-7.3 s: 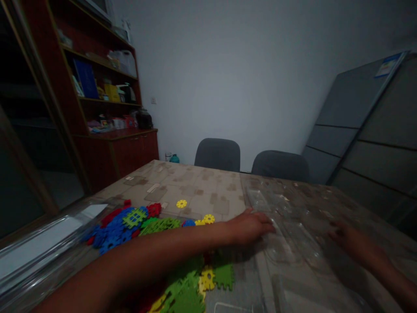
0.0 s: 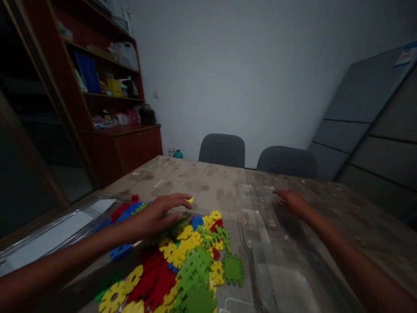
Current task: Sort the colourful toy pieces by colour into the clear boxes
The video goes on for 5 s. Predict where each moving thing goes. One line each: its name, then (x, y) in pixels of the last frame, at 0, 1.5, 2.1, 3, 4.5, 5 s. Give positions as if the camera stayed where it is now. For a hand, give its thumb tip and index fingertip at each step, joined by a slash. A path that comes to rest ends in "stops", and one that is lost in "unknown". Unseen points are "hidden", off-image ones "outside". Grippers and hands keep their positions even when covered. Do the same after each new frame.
clear plastic compartment box: (266, 216) (233, 222) stops
pile of colourful toy pieces: (177, 257) (174, 265) (188, 275) (196, 280) (193, 268) (193, 268)
left hand: (181, 213)/(190, 210) (150, 233)/(149, 212) (175, 257)/(186, 233) (215, 247)/(224, 235) (141, 234)/(139, 216) (133, 241)/(135, 220)

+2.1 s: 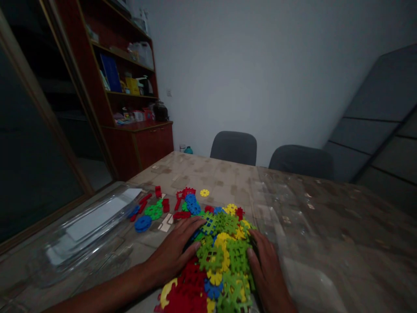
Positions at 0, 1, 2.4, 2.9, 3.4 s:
pile of colourful toy pieces: (212, 256) (219, 262) (213, 253) stops
left hand: (197, 241)/(206, 222) (235, 235)/(242, 225) (166, 219)/(163, 204) (161, 225)/(161, 208) (157, 221)/(156, 206)
right hand: (250, 250)/(249, 233) (259, 242)/(256, 231) unknown

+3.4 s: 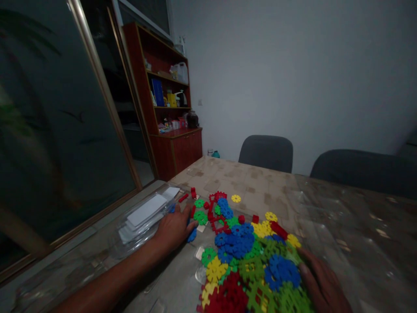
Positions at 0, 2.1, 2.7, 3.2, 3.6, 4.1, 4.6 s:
pile of colourful toy pieces: (248, 264) (248, 261) (250, 269) (244, 274) (242, 272) stops
left hand: (194, 220)/(193, 205) (208, 204)/(206, 198) (242, 233)/(242, 231) (251, 310)/(271, 291) (235, 213)/(236, 198) (258, 261)/(266, 248) outside
right hand: (304, 270)/(295, 253) (304, 271)/(295, 252) (300, 263)/(293, 250) outside/(274, 273) (274, 238)/(275, 224) (277, 272)/(261, 257) outside/(271, 298)

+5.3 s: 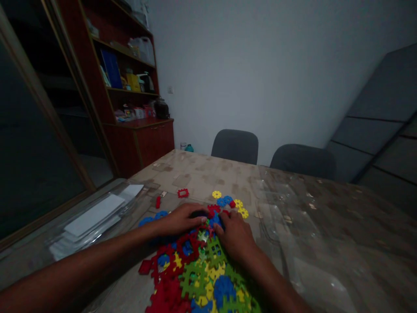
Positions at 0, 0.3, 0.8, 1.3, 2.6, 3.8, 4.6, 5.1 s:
pile of colourful toy pieces: (202, 265) (204, 266) (201, 262) (200, 257) (211, 265) (222, 264) stops
left hand: (208, 220)/(211, 216) (197, 209)/(201, 203) (204, 220)/(209, 212) (180, 211)/(178, 200) (191, 301)/(214, 251) (215, 234)/(224, 223) (216, 238)/(225, 229) unknown
right hand: (214, 225)/(219, 216) (227, 229)/(225, 234) (216, 216)/(218, 213) (206, 203)/(210, 196) (240, 301)/(239, 247) (292, 272)/(285, 250) (280, 257)/(270, 238) unknown

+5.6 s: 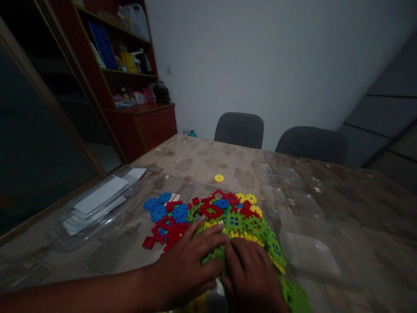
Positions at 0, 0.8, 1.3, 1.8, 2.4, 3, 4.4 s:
pile of colourful toy pieces: (220, 239) (219, 236) (220, 235) (222, 232) (222, 231) (221, 231) (223, 237)
left hand: (214, 280)/(229, 269) (187, 232)/(192, 213) (196, 230)/(211, 222) (199, 232)/(210, 221) (203, 225)/(212, 212) (195, 221)/(202, 208) (218, 282)/(225, 238)

